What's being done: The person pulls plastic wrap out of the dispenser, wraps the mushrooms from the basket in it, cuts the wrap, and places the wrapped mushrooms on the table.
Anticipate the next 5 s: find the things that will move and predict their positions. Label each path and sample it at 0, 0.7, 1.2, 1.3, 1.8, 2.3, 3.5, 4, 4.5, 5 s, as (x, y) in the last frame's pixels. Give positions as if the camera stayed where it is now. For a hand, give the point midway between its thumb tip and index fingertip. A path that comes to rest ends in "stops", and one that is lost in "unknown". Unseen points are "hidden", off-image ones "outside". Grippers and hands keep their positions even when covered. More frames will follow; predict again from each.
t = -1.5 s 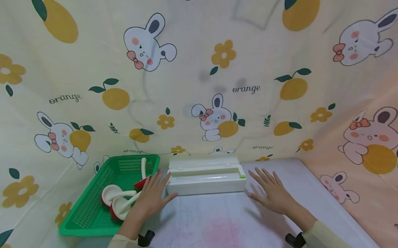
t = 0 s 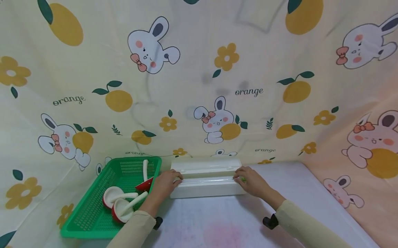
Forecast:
clear plastic wrap sheet: (208, 181) (208, 181) (207, 180) (207, 180) (207, 177) (207, 175) (207, 169) (207, 167) (208, 165) (208, 163)
left hand: (186, 181) (184, 179) (183, 178) (183, 178) (182, 175) (182, 172) (182, 162) (181, 157) (180, 153) (180, 148)
right hand: (238, 180) (238, 180) (239, 179) (239, 178) (240, 171) (240, 167) (242, 155) (243, 150) (244, 145) (245, 140)

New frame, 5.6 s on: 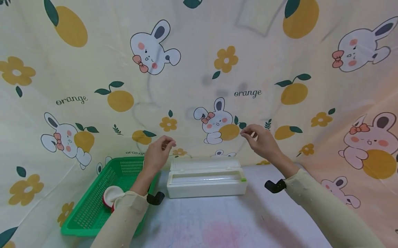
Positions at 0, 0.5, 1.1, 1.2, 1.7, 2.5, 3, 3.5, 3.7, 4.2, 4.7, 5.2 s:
clear plastic wrap sheet: (207, 159) (207, 156) (208, 156) (208, 159) (209, 173) (211, 214) (212, 218) (212, 220) stops
left hand: (178, 142) (178, 137) (176, 137) (176, 140) (173, 165) (181, 229) (183, 246) (185, 247) (185, 244) (182, 246) (180, 237) (157, 211)
right hand: (246, 134) (247, 129) (251, 130) (252, 134) (256, 163) (256, 230) (256, 247) unknown

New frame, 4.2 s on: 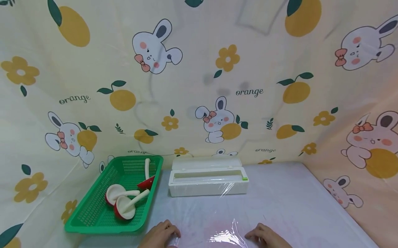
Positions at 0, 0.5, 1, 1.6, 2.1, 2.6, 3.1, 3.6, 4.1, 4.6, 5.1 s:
red and white toy mushroom: (127, 206) (127, 206) (127, 206) (128, 206) (127, 205) (128, 204) (127, 198) (136, 186) (166, 194) (186, 200) (204, 209)
left hand: (183, 244) (181, 235) (159, 209) (133, 201) (130, 204) (131, 202) (129, 197) (139, 186) (169, 192) (189, 199) (208, 209)

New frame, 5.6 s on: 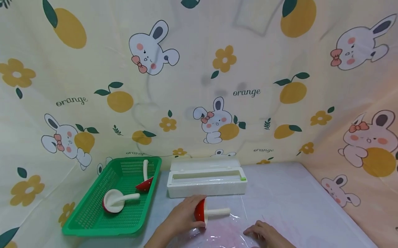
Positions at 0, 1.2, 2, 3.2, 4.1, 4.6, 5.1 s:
red and white toy mushroom: (206, 213) (207, 212) (206, 211) (206, 211) (206, 209) (205, 202) (204, 200)
clear plastic wrap sheet: (215, 225) (215, 225) (215, 225) (214, 225) (214, 212) (215, 205) (213, 203)
left hand: (210, 212) (210, 210) (200, 214) (185, 245) (184, 218) (186, 201) (187, 194)
right hand: (249, 241) (249, 240) (250, 239) (255, 243) (254, 214) (248, 196) (241, 187)

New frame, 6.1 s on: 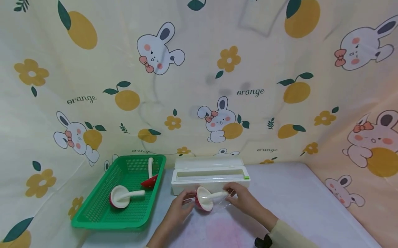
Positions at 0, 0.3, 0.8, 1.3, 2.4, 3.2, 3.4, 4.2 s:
red and white toy mushroom: (206, 198) (206, 196) (208, 190) (209, 187) (209, 169) (208, 159) (207, 156) (208, 152)
clear plastic wrap sheet: (215, 198) (215, 198) (218, 191) (219, 187) (219, 173) (217, 165) (217, 164) (217, 160)
left hand: (199, 198) (201, 197) (206, 193) (209, 189) (209, 171) (208, 160) (208, 158) (208, 153)
right hand: (228, 194) (228, 191) (232, 185) (231, 186) (233, 170) (234, 158) (234, 157) (234, 151)

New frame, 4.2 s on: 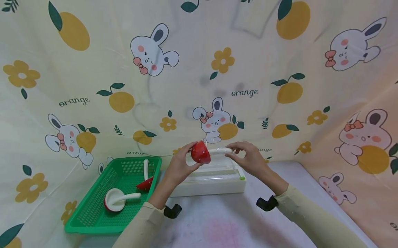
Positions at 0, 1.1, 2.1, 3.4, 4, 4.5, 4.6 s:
red and white toy mushroom: (203, 152) (203, 173) (201, 179) (201, 170) (200, 164) (199, 161) (200, 160)
clear plastic wrap sheet: (213, 161) (212, 173) (210, 178) (209, 172) (208, 167) stops
left hand: (203, 154) (202, 172) (198, 175) (198, 173) (197, 168) (196, 165) (196, 164)
right hand: (230, 151) (227, 172) (223, 179) (223, 175) (223, 167) (223, 163) (223, 162)

